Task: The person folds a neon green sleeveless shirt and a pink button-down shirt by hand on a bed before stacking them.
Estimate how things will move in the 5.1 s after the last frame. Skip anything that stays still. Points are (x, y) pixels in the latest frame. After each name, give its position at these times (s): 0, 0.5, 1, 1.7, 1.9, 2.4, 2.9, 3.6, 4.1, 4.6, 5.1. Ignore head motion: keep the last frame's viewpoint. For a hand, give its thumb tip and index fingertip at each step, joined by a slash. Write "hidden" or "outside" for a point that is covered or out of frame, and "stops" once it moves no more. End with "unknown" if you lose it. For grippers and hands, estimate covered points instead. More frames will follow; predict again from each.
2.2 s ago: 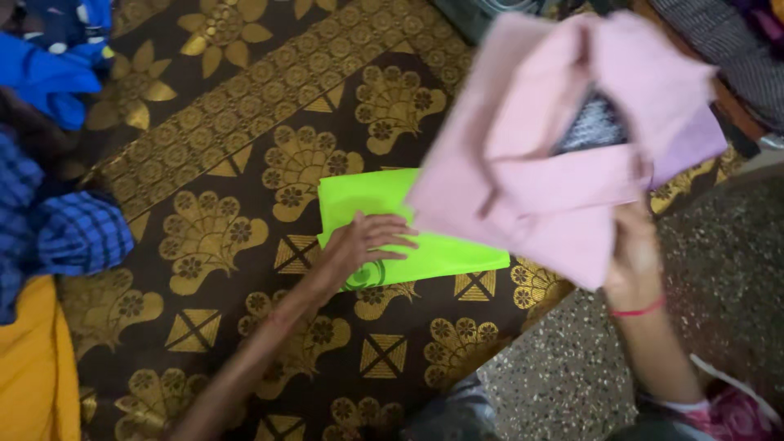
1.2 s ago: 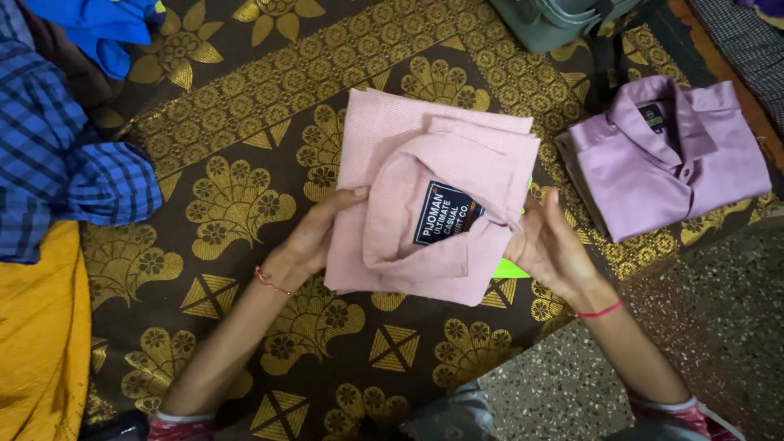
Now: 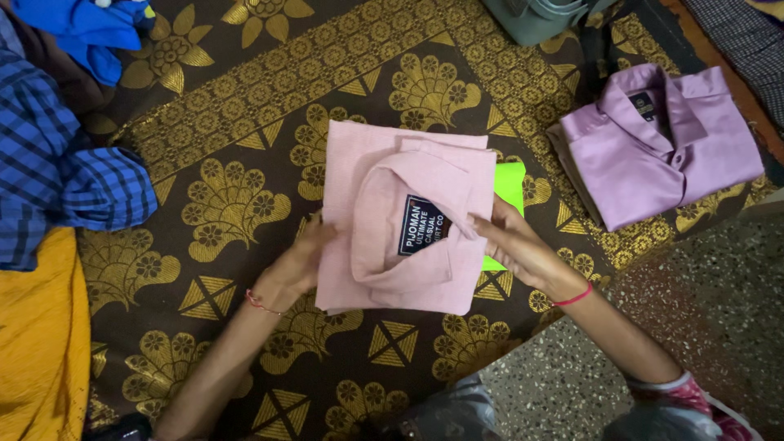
pink button-down shirt: (407, 218) (417, 218) (411, 231) (445, 210) (621, 142) (685, 129) (679, 138) (677, 136) (780, 57) (637, 227) (612, 307)
neon green sleeveless shirt: (508, 190) (508, 190) (508, 190) (508, 190) (508, 190) (508, 190) (508, 190) (508, 190) (508, 190) (508, 190) (439, 219)
left hand: (346, 217)/(368, 202) (371, 238)/(375, 198) (364, 231)/(384, 209) (343, 192)/(389, 190) (336, 161)/(380, 149) (345, 168)/(377, 146) (373, 177)/(401, 157) (370, 184)/(392, 166) (357, 186)/(380, 168) (338, 173)/(353, 166) (354, 218)/(356, 203)
right hand: (474, 219)/(465, 193) (471, 226)/(465, 205) (471, 268)/(453, 233) (492, 260)/(501, 220) (651, 213)/(680, 180) (706, 194)/(662, 161) (697, 208)/(653, 171) (705, 189)/(664, 150) (712, 176)/(701, 139) (713, 230)/(693, 221) (676, 339)/(662, 330)

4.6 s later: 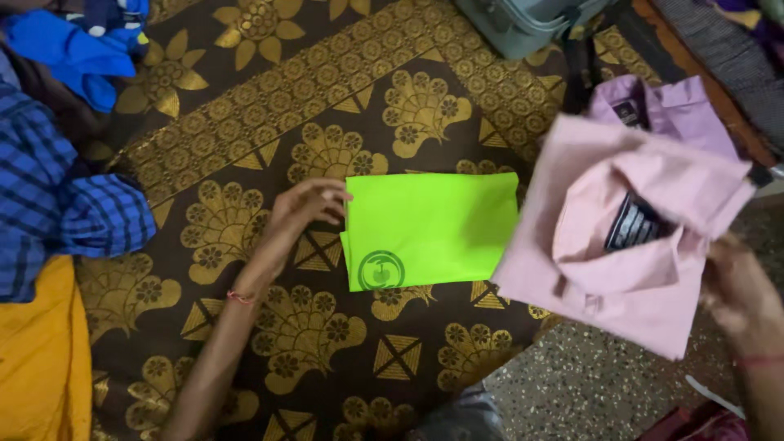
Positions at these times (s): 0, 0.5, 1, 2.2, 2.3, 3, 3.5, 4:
pink button-down shirt: (622, 230) (607, 309) (681, 284) (613, 144) stops
neon green sleeveless shirt: (429, 230) (431, 233) (430, 240) (430, 242) (430, 242) (405, 294) (394, 273) (319, 46)
left hand: (330, 195)/(345, 187) (349, 237)/(349, 223) (362, 250)/(359, 240) (350, 297)/(377, 273) (339, 288)/(375, 273) (311, 272)/(325, 258) (316, 250)/(317, 246) (228, 32)/(212, 11)
right hand: (695, 229)/(676, 221) (673, 338)/(659, 330) (701, 277)/(683, 264) (492, 295)/(485, 259) (497, 289)/(486, 258) (475, 230)/(462, 223) (445, 213)/(438, 209) outside

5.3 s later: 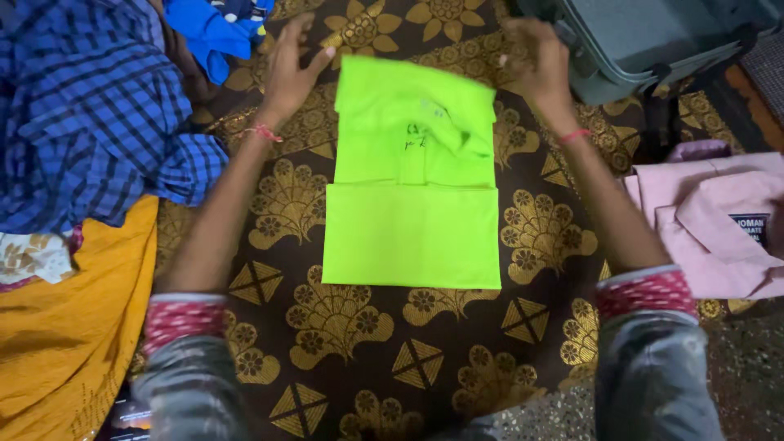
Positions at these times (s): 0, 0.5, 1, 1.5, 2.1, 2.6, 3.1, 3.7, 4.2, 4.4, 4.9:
neon green sleeveless shirt: (414, 178) (413, 176) (414, 141) (414, 155) (411, 161) (419, 241) (418, 243) (423, 235) stops
left hand: (334, 45)/(313, 10) (340, 139)/(333, 103) outside (352, 177)/(340, 154) (333, 276)/(350, 275) (358, 277)/(358, 276) (358, 110)/(349, 100) (358, 129)/(349, 107) (344, 156)/(341, 136) (366, 230)/(364, 218) (380, 316)/(379, 286)
right hand: (503, 57)/(504, 37) (472, 165)/(481, 114) outside (495, 213)/(504, 169) (493, 296)/(480, 284) (482, 302)/(475, 291) (380, 191)/(372, 154) (421, 222)/(403, 199) (436, 233)/(433, 219) (477, 261)/(475, 246) (477, 317)/(476, 291)

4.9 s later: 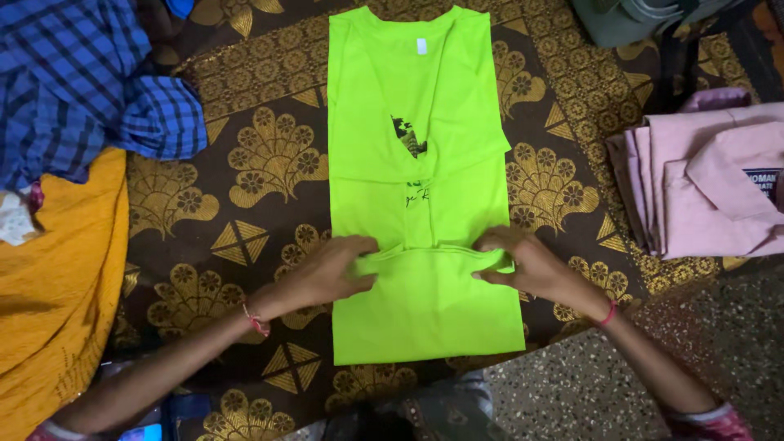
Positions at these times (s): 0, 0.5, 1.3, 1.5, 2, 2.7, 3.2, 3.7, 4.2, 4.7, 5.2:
neon green sleeveless shirt: (423, 190) (421, 196) (419, 193) (420, 194) (415, 192) (420, 170) (420, 159) (422, 163) (422, 188) (414, 145) (419, 156)
left hand: (376, 279)/(375, 248) (396, 260)/(392, 242) (406, 269)/(397, 261) (404, 274)/(399, 260) (407, 264)/(399, 249) (386, 199)/(410, 194) (386, 221)/(364, 198) (357, 299)/(356, 288) (333, 188)/(340, 180) (330, 75)/(323, 66) (418, 138)/(394, 95)
right hand: (478, 280)/(478, 253) (458, 262)/(459, 245) (454, 273)/(449, 261) (455, 272)/(450, 262) (443, 260)/(439, 247) (464, 213)/(458, 192) (478, 208)/(477, 169) (504, 291)/(503, 277) (556, 192)/(551, 177) (487, 81)/(494, 57) (438, 136)/(455, 88)

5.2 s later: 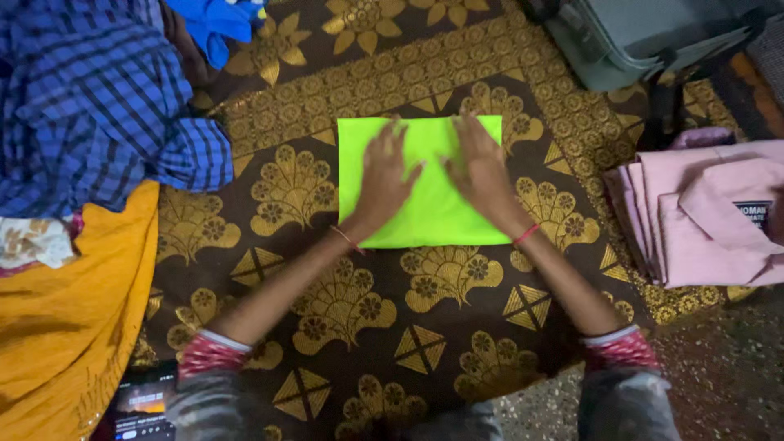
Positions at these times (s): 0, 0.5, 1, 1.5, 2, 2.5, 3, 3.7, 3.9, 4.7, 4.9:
pink button-down shirt: (719, 214) (719, 214) (719, 214) (719, 214) (719, 214) (719, 214) (719, 214) (719, 214) (719, 214) (735, 218) (738, 215)
neon green sleeveless shirt: (426, 181) (426, 181) (426, 181) (426, 181) (424, 185) (469, 235) (514, 255) (552, 284) (556, 284) (548, 302) (547, 301)
left hand: (424, 163)/(402, 125) (437, 194)/(413, 141) (398, 180)/(365, 140) (367, 207)/(334, 213) (359, 224)/(349, 216) (407, 268)/(396, 218) (450, 286)/(444, 212) (485, 299)/(492, 238) (502, 269)/(522, 222) (470, 318)/(485, 260) (469, 317)/(484, 260)
right hand: (443, 162)/(458, 118) (436, 183)/(457, 137) (464, 182)/(490, 142) (488, 203)/(516, 193) (484, 207)/(502, 206) (528, 273)/(563, 217) (579, 280)/(591, 219) (599, 345)/(626, 286) (583, 350)/(628, 307) outside/(763, 266) outside

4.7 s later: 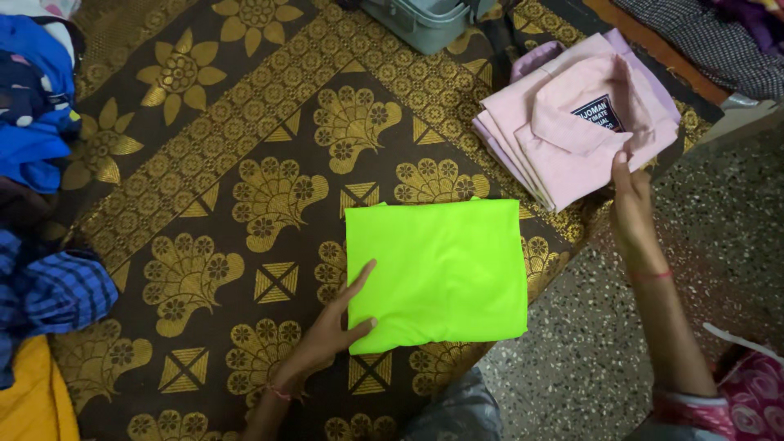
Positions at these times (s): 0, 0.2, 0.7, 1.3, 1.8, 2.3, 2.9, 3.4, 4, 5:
pink button-down shirt: (578, 119) (579, 115) (576, 112) (572, 105) (581, 102) (598, 61) (574, 84) (526, 160) (485, 274) (423, 298)
folded pile topped by lilac satin shirt: (505, 153) (505, 153) (515, 162) (510, 155) (514, 149) (521, 112) (496, 162) (473, 211) (491, 234) (491, 259)
left hand: (380, 321)/(373, 262) (380, 321)/(373, 263) (380, 325)/(372, 265) (386, 334)/(375, 275) (331, 322)/(324, 287) (428, 255)/(436, 246) (512, 147)/(534, 134) (461, 197)/(486, 188) (418, 287)/(448, 283) (308, 330)/(357, 306)
right hand: (621, 153)/(611, 151) (619, 147)/(633, 143) (614, 150)/(597, 144) (594, 135)/(591, 125) (601, 133)/(587, 116) (619, 94)/(586, 87) (599, 129)/(567, 113) (544, 247)/(538, 220) (548, 329)/(537, 324) (554, 290)/(506, 276)

